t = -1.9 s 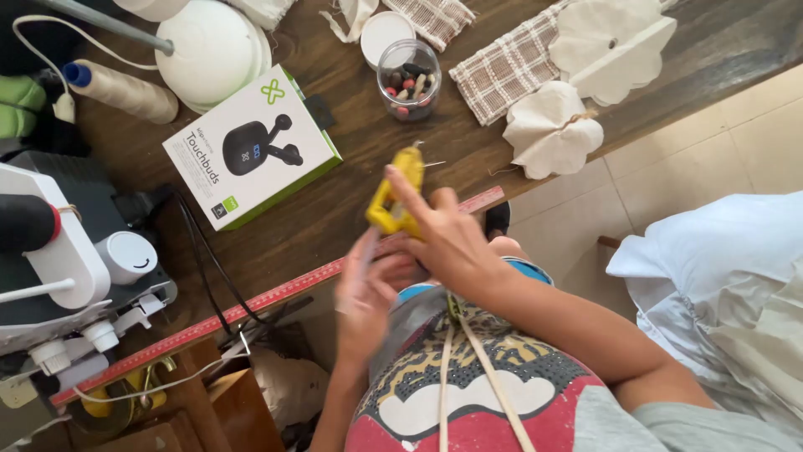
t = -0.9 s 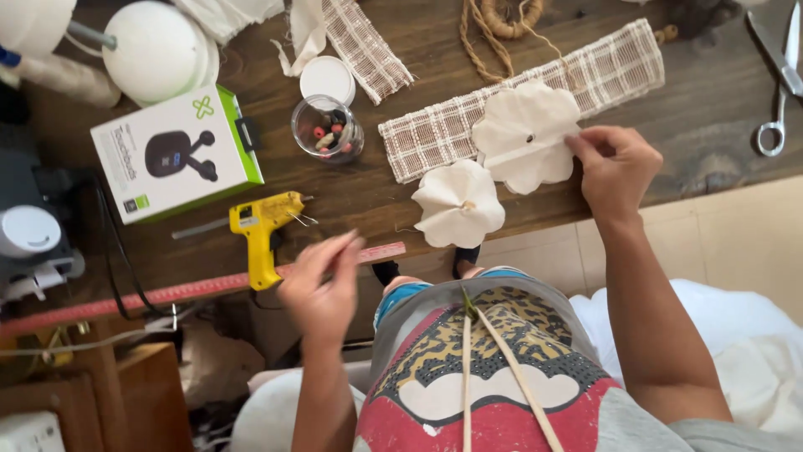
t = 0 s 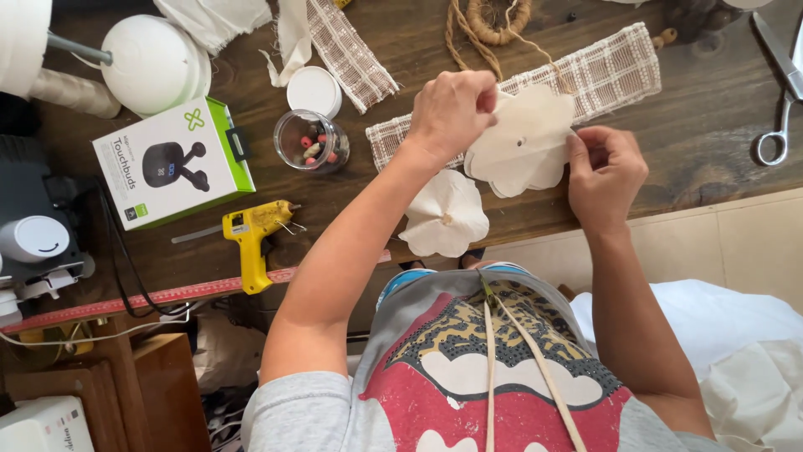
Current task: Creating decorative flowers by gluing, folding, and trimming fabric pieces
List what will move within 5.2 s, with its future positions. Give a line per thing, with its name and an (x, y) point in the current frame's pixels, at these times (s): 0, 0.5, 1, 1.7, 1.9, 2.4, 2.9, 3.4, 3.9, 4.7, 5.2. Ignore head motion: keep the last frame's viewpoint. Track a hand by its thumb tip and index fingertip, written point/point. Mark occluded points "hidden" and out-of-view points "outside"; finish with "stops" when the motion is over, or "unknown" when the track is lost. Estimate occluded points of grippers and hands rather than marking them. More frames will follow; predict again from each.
flat cream flower-shaped fabric cutout: (522, 139) (640, 101) stops
flat cream flower-shaped fabric cutout: (506, 188) (520, 141) (548, 137) (449, 234) (458, 229) (439, 234) (450, 233) (479, 246) (545, 183) (501, 202) (451, 209)
left hand: (495, 118)/(485, 112) (517, 125)/(491, 89) (541, 124)/(519, 109) (412, 238)/(421, 228) (428, 239)/(433, 226) (423, 259)/(425, 251) (428, 252)/(446, 232) (462, 258)/(473, 242) (442, 225)/(442, 211) (454, 212)/(454, 207) (443, 224)/(435, 217)
right hand: (573, 134)/(578, 137) (664, 95)/(684, 90) (565, 153)/(568, 135) (479, 219)/(495, 197) (487, 211)/(503, 191) (429, 238)/(458, 197) (482, 231)/(455, 243) (494, 243)/(504, 230) (531, 194)/(527, 191) (496, 214)/(498, 200) (457, 221)/(467, 197)

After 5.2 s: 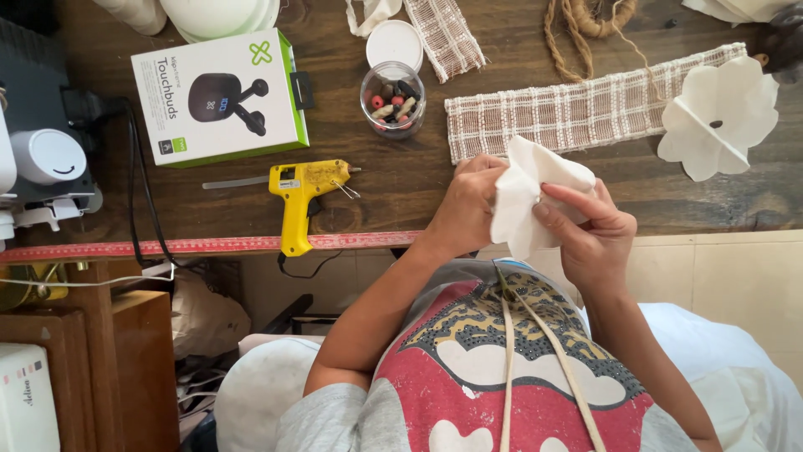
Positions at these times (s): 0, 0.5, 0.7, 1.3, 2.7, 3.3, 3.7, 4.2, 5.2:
layered cream fabric flower with twine stem: hidden hidden hidden (525, 162) (523, 192) (522, 194) (516, 191) stops
flat cream flower-shaped fabric cutout: (532, 195) (528, 189) (529, 192) (515, 205) (508, 215) (512, 222) (508, 224) stops
left hand: (529, 208)/(519, 199) (530, 197)/(522, 198) (512, 188)/(519, 171) (492, 200)/(502, 195) (505, 209)/(497, 202) (507, 195)/(498, 194) (510, 201)/(503, 197) (508, 195)/(502, 198) (502, 196)/(500, 194)
right hand: (536, 208)/(552, 184) (533, 200)/(545, 185) (538, 196)/(544, 189) (533, 199)/(540, 198) (537, 205)/(541, 206) (524, 243)/(525, 236) (527, 201)/(523, 192) (522, 194)/(519, 196) (513, 197)/(516, 201)

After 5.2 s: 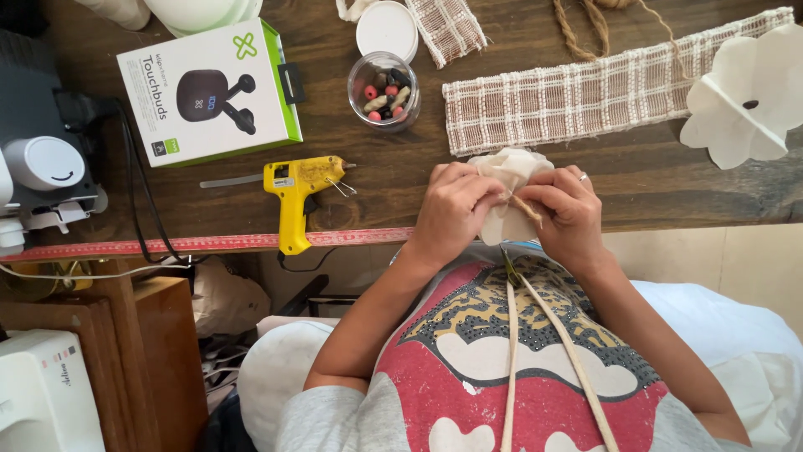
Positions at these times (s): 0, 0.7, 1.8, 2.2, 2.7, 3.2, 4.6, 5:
layered cream fabric flower with twine stem: (511, 188) (514, 190) (510, 197) (511, 202) (516, 191) (522, 193) (598, 211) (591, 150)
left hand: (504, 193)/(501, 191) (505, 198)/(509, 193) (492, 204)/(490, 195) (497, 189)/(486, 167) (503, 185)/(485, 187) (472, 166)/(489, 144) (593, 227)/(599, 194) (573, 174)/(561, 165)
right hand: (516, 193)/(519, 198) (525, 208)/(522, 194) (516, 202)/(506, 199) (527, 220)/(511, 217) (511, 203)/(508, 200) (535, 204)/(533, 203) (581, 246)/(618, 198) (582, 273)/(587, 212)

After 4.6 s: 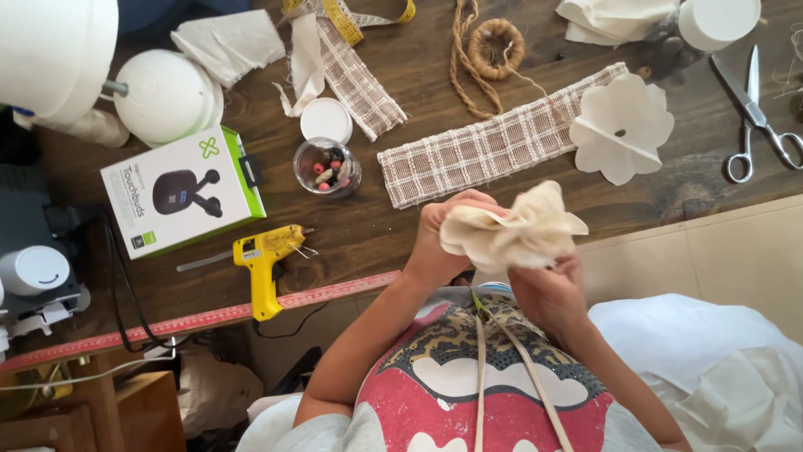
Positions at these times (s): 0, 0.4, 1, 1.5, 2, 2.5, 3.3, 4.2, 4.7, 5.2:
layered cream fabric flower with twine stem: (514, 231) (500, 183) (492, 173) (506, 188) (530, 204) (536, 196) (541, 199) (521, 239) (550, 212) (589, 247)
left hand: (507, 243)/(505, 215) (491, 204)/(481, 199) (476, 199)/(466, 183) (499, 217)/(478, 227) (538, 266)/(502, 192) (528, 215)/(518, 198) (527, 213)/(523, 200) (450, 132)/(577, 178) (555, 240)/(558, 208) (592, 217)/(595, 224)
right hand: (515, 264)/(533, 219) (518, 287)/(513, 235) (535, 260)/(562, 264) (514, 219)/(515, 221) (538, 233)/(540, 236) (552, 281)/(590, 188) (543, 218)/(551, 214) (556, 227)/(560, 227) (607, 223)/(587, 214) (609, 246)/(587, 243)

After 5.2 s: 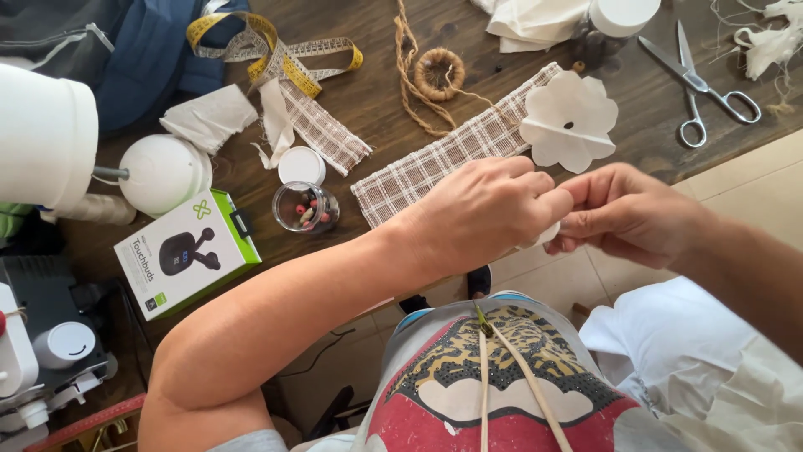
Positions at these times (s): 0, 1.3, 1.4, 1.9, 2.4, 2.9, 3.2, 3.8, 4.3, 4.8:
layered cream fabric flower with twine stem: (543, 231) (542, 202) (543, 211) (532, 202) (514, 184) (499, 216) (554, 219) (531, 231) (535, 242) (552, 275)
left hand: (538, 203)/(539, 208) (534, 200)/(544, 195) (532, 203)/(538, 204) (529, 195)/(525, 186) (511, 212)/(518, 167) (530, 254)/(516, 191) (510, 189)/(513, 193) (486, 306)/(427, 153) (539, 249)/(523, 209) (551, 266)/(544, 255)
right hand: (563, 227)/(545, 228) (543, 212)/(544, 237) (540, 212)/(540, 230) (547, 232)/(516, 231) (535, 195)/(538, 189) (527, 211)/(526, 209) (594, 239)/(543, 227) (547, 274)/(540, 256) (521, 258)/(531, 243) (530, 261)/(531, 260)

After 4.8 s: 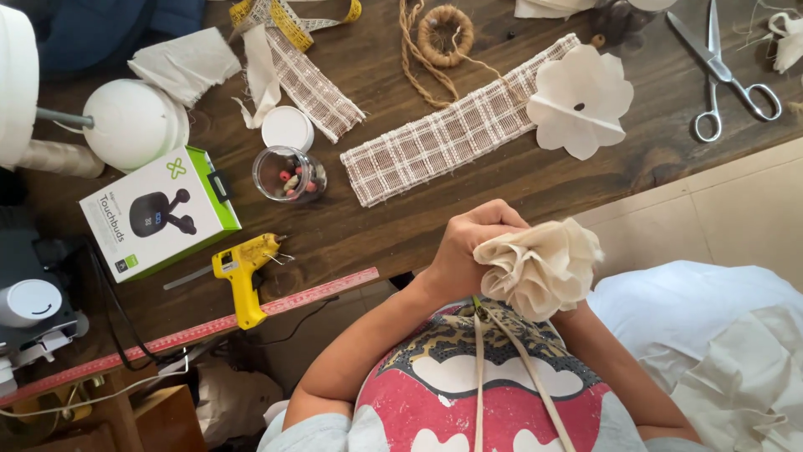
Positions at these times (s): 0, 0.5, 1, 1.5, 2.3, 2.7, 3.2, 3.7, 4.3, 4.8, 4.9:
layered cream fabric flower with twine stem: (540, 266) (503, 189) (448, 164) (442, 160) (442, 160) (442, 160) (433, 224) (426, 237) (426, 235) (414, 246) (414, 243)
flat cream flower-shaped fabric cutout: (578, 103) (578, 103) (578, 103) (578, 103) (481, 270) (363, 244) (368, 218) (372, 213) (375, 209) (370, 211) (366, 212)
left hand: (540, 259)/(535, 247) (505, 201)/(490, 176) (410, 185)/(412, 185) (489, 267)/(483, 276) (458, 274)/(454, 276) (369, 249)/(362, 250) (370, 227)/(362, 209) (375, 218)/(376, 212) (371, 218)/(358, 194) (384, 219)/(356, 196) (382, 219)/(355, 198)
right hand: (519, 251)/(521, 250) (525, 222)/(524, 215) (523, 249)/(535, 245) (592, 192)/(602, 176) (491, 234)/(487, 235) (435, 187)/(423, 190) (425, 219)/(426, 230) (416, 221)/(413, 222) (409, 208)/(401, 208) (392, 219)/(387, 216) (394, 225)/(384, 218)

